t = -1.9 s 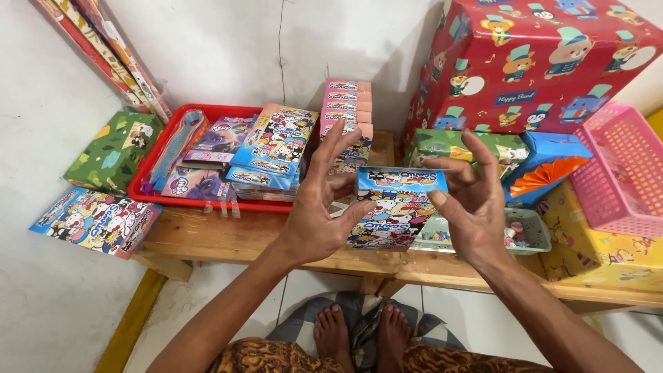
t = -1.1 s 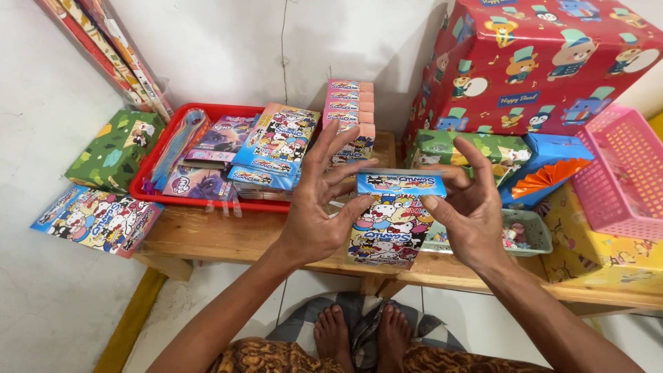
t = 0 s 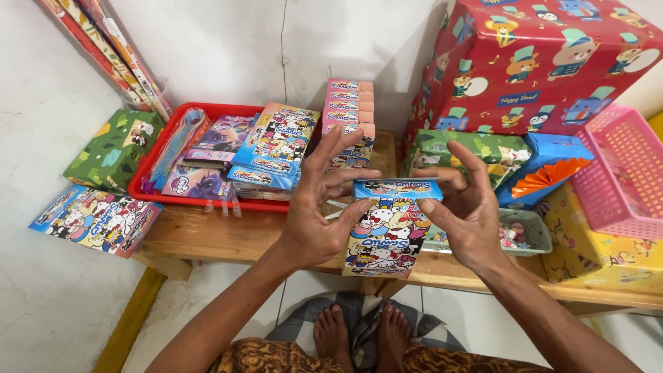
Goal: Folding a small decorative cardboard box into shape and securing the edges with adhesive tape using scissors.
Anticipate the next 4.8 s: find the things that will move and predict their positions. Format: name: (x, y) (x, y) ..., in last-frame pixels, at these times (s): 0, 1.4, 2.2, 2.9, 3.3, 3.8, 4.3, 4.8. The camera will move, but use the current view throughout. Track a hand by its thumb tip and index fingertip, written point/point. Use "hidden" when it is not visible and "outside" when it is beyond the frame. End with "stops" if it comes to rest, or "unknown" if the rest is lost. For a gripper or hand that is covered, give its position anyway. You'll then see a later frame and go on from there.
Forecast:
left hand: (372, 202)/(340, 133) (370, 201)/(344, 140) (367, 202)/(346, 142) (368, 206)/(351, 147) (375, 210)/(361, 151) (381, 211)/(366, 156) (385, 212)/(374, 163) (386, 213)/(380, 172)
right hand: (425, 203)/(449, 144) (419, 209)/(449, 150) (414, 212)/(449, 149) (415, 209)/(452, 148) (415, 214)/(450, 152) (413, 216)/(449, 155) (410, 217)/(447, 160) (411, 218)/(451, 156)

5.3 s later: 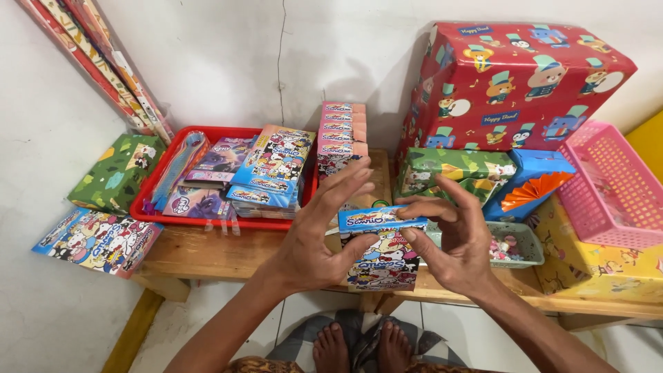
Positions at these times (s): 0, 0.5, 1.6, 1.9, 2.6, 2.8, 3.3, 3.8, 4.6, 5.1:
small blue and pink Sanrio cardboard box: (382, 248) (383, 245) (381, 224) (383, 225) (382, 266) (389, 242) (385, 244) (385, 239) (386, 258) (386, 250)
left hand: (378, 237)/(371, 174) (378, 241)/(366, 174) (379, 238)/(347, 160) (379, 238)/(369, 181) (340, 229)/(337, 181) (376, 264)/(363, 178) (381, 258)/(377, 187) (378, 248)/(378, 214) (385, 249)/(377, 212) (383, 256)/(370, 203)
right hand: (403, 233)/(437, 174) (404, 235)/(439, 176) (407, 235)/(457, 179) (406, 237)/(459, 184) (408, 273)/(442, 217) (425, 263)/(472, 211) (416, 264)/(460, 227) (414, 257)/(458, 207) (415, 256)/(456, 212) (411, 259)/(457, 216)

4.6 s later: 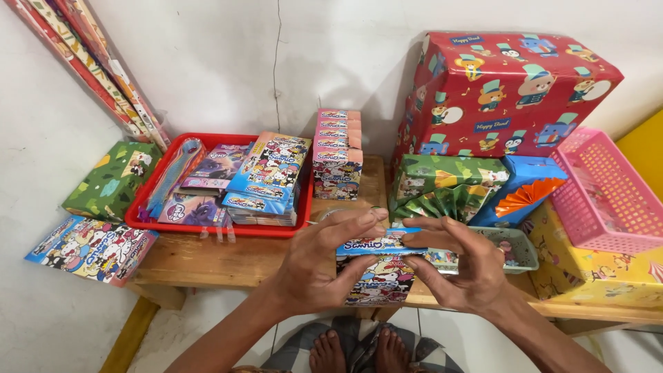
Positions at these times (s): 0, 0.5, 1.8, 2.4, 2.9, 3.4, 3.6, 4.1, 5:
small blue and pink Sanrio cardboard box: (379, 264) (379, 257) (375, 259) (370, 243) (370, 248) (382, 251) (382, 256) (371, 250) (378, 252)
left hand: (378, 256)/(369, 219) (376, 262)/(362, 210) (372, 252)/(365, 222) (375, 252)/(363, 181) (378, 267)/(373, 213) (376, 256)/(381, 246) (378, 257)/(381, 246) (363, 249)/(359, 227) (382, 272)/(373, 212)
right hand: (409, 262)/(447, 219) (404, 265)/(448, 222) (403, 259)/(442, 210) (403, 262)/(445, 230) (402, 262)/(443, 231) (407, 260)/(449, 203) (407, 259)/(448, 201) (442, 242)/(441, 222) (411, 270)/(441, 214)

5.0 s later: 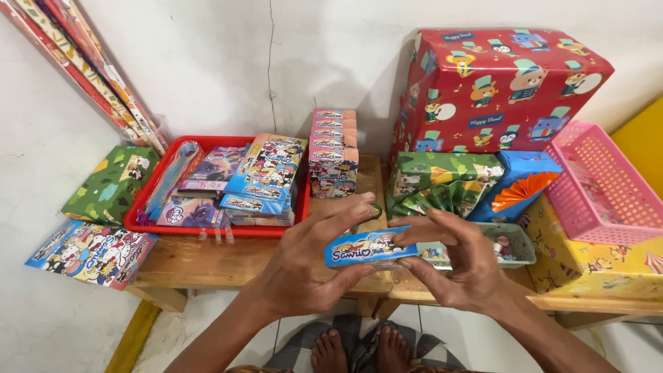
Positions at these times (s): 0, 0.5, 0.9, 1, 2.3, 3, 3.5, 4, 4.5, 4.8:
small blue and pink Sanrio cardboard box: (371, 249) (374, 250) (370, 247) (375, 250) (367, 259) (345, 206) stops
left hand: (375, 268)/(364, 210) (377, 262)/(384, 230) (362, 256)/(386, 251) (382, 267)/(381, 234) (380, 278)/(378, 215) (364, 240)/(391, 228) (355, 238)/(393, 228) (363, 240)/(395, 227) stops
right hand: (405, 267)/(432, 211) (396, 265)/(431, 210) (400, 264)/(436, 209) (400, 268)/(440, 213) (393, 274)/(429, 227) (412, 234)/(404, 235) (401, 232)/(398, 235) stops

